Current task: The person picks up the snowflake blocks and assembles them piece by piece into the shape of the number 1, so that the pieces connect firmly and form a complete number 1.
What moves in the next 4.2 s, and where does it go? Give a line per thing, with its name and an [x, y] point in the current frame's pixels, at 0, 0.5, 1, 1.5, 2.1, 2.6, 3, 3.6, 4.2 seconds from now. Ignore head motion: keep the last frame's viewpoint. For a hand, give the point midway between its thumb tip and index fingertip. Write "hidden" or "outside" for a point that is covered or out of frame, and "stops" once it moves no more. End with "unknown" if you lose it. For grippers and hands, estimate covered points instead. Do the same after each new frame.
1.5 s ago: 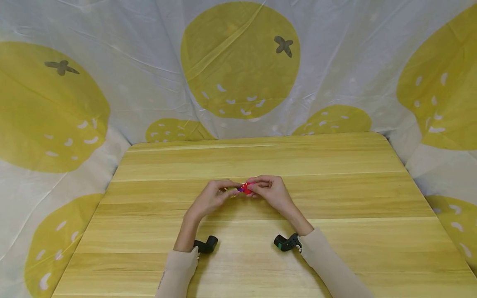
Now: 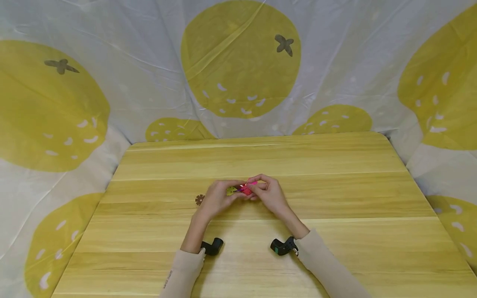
multicolored snowflake block chain: [229, 191] [221, 190] [218, 189] [218, 190] [219, 190] [220, 190] stops
red snowflake block: [246, 190] [237, 189] [233, 189] [233, 190] [234, 190] stops
left hand: [241, 190] [232, 190] [228, 191] [227, 191] [230, 191] [232, 191] stops

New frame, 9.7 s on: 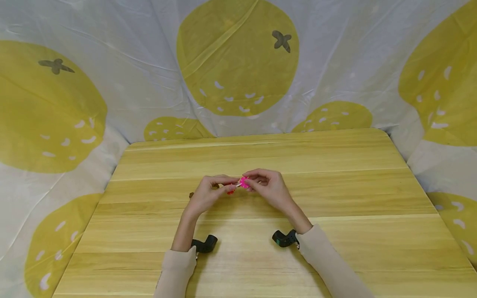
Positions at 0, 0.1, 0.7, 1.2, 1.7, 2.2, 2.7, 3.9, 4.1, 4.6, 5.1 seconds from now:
multicolored snowflake block chain: [221, 189] [221, 188] [219, 187] [222, 200] [222, 191] [223, 191] [222, 191] [224, 189] [227, 186] [232, 181] [235, 182]
red snowflake block: [230, 191] [230, 190] [229, 187] [233, 194] [231, 188] [232, 188] [233, 189] [238, 181] [240, 179] [245, 172] [247, 172]
white snowflake block: [238, 185] [238, 184] [237, 187] [239, 186] [238, 187] [240, 187] [240, 187] [245, 179] [247, 176] [252, 168] [253, 166]
pink snowflake block: [244, 182] [244, 182] [244, 185] [245, 183] [243, 184] [244, 185] [245, 185] [252, 176] [254, 173] [257, 165] [257, 161]
left hand: [233, 184] [233, 185] [234, 187] [236, 185] [235, 187] [236, 188] [231, 186] [219, 190] [221, 188] [229, 185] [233, 184]
right hand: [239, 180] [238, 180] [239, 182] [241, 180] [239, 183] [239, 185] [239, 182] [247, 175] [248, 172] [252, 167] [251, 164]

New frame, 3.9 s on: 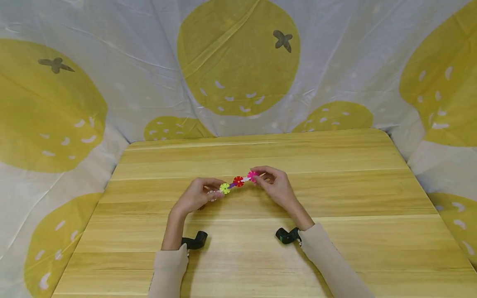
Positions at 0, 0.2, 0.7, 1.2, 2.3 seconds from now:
multicolored snowflake block chain: [224, 189] [227, 186] [232, 181] [235, 183] [242, 178]
red snowflake block: [238, 181] [240, 179] [246, 172] [247, 172] [247, 164]
white snowflake block: [245, 179] [248, 176] [252, 168] [253, 166] [250, 159]
pink snowflake block: [252, 176] [254, 173] [258, 165] [258, 161] [253, 152]
left hand: [219, 190] [222, 188] [229, 185] [233, 184] [239, 180]
right hand: [247, 175] [248, 173] [252, 167] [252, 164] [243, 172]

